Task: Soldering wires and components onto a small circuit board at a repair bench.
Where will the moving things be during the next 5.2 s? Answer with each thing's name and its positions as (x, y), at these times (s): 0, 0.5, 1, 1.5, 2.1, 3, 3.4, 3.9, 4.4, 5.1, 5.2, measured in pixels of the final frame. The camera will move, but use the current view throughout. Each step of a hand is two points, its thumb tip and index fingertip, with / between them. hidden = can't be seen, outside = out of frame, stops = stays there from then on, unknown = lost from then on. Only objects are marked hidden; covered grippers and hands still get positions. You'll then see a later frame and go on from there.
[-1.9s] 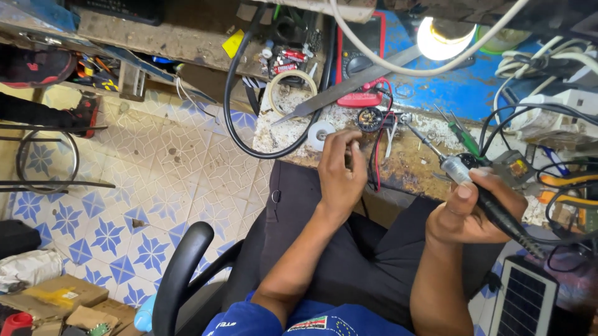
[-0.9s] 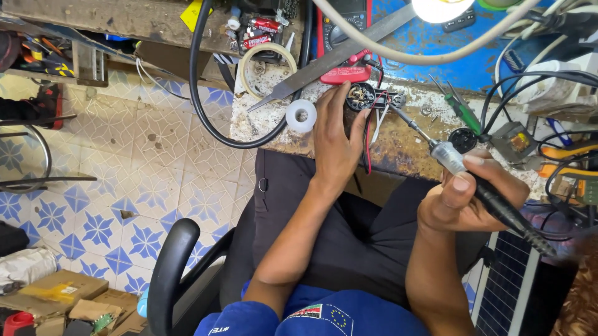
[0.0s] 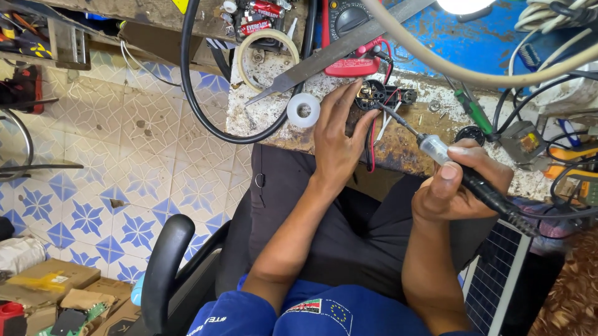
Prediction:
soldering iron with black handle: (447, 160) (442, 157) (440, 157) (440, 157) (440, 157) (441, 159) (442, 159) (439, 158) (453, 170) outside outside
right hand: (455, 172)/(460, 158) (450, 169)/(454, 154) (449, 169)/(453, 155) (447, 168)/(450, 156) (446, 168)/(450, 156) (447, 171)/(452, 159) (447, 172)/(452, 159) (448, 169)/(451, 158) (458, 184)/(467, 172) outside/(541, 236) outside/(594, 239)

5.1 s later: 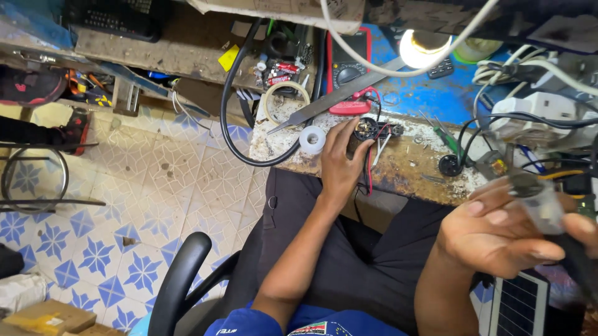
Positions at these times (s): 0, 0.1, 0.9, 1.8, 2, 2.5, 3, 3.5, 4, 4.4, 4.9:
soldering iron with black handle: (544, 207) (592, 210) hidden (491, 194) (480, 187) (454, 177) (447, 176) (435, 172) (431, 172) stops
right hand: (550, 252)/(499, 219) (576, 253)/(529, 209) unknown

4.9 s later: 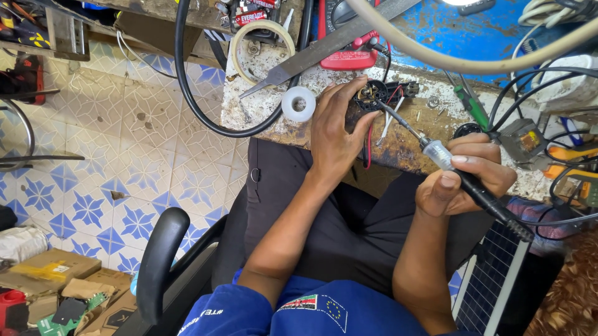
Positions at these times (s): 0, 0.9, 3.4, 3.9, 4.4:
soldering iron with black handle: (448, 163) (462, 176) hidden hidden hidden
round black electrical connector with wires: (374, 94) (374, 95) (380, 100) (377, 97) (376, 108)
left hand: (377, 111)/(364, 81) (378, 111)/(364, 81) (388, 120)/(372, 87) (382, 114)/(366, 81) (380, 123)/(368, 93)
right hand: (450, 177)/(463, 165) (468, 191)/(482, 177) unknown

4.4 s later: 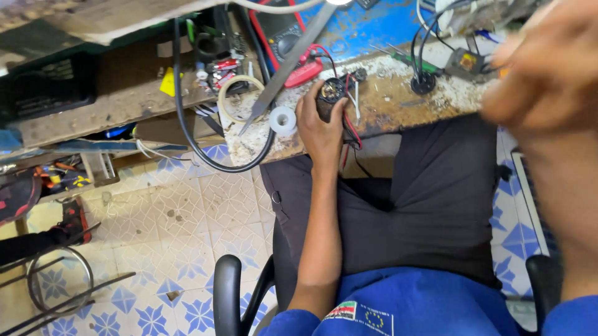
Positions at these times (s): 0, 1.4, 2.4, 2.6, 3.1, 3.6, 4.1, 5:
right hand: (535, 40)/(538, 68) (349, 81)/(342, 81) (352, 88)/(347, 88) stops

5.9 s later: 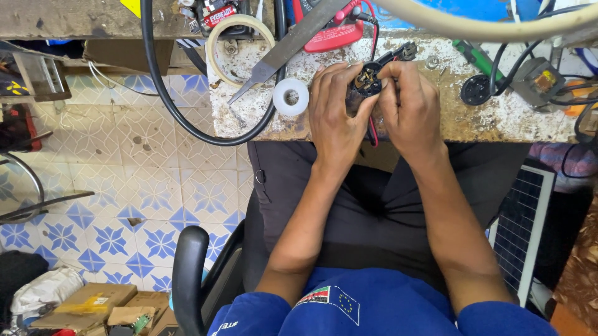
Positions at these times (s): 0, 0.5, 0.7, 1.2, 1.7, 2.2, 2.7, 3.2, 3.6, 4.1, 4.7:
round black electrical connector with wires: (370, 79) (369, 79) (368, 80) (366, 75) (367, 65) (368, 62) (371, 58) (370, 60) (369, 60) (376, 58) (379, 65)
left hand: (374, 91)/(361, 67) (373, 93)/(359, 67) (380, 95)/(358, 64) (375, 90)/(357, 61) (377, 83)/(357, 54) (379, 79)/(357, 50) (374, 77)/(360, 40) (369, 70)/(360, 42) (370, 70)/(362, 42) (376, 69)/(369, 41) (378, 73)/(377, 43)
right hand: (390, 78)/(383, 76) (388, 79)/(382, 77) (390, 80)/(381, 77) (389, 74)/(381, 66) (387, 64)/(384, 62) (388, 65)/(382, 60) (391, 61)/(384, 57) (389, 62)/(382, 58) (388, 64)/(383, 59) (396, 66)/(391, 63) (398, 72)/(395, 65)

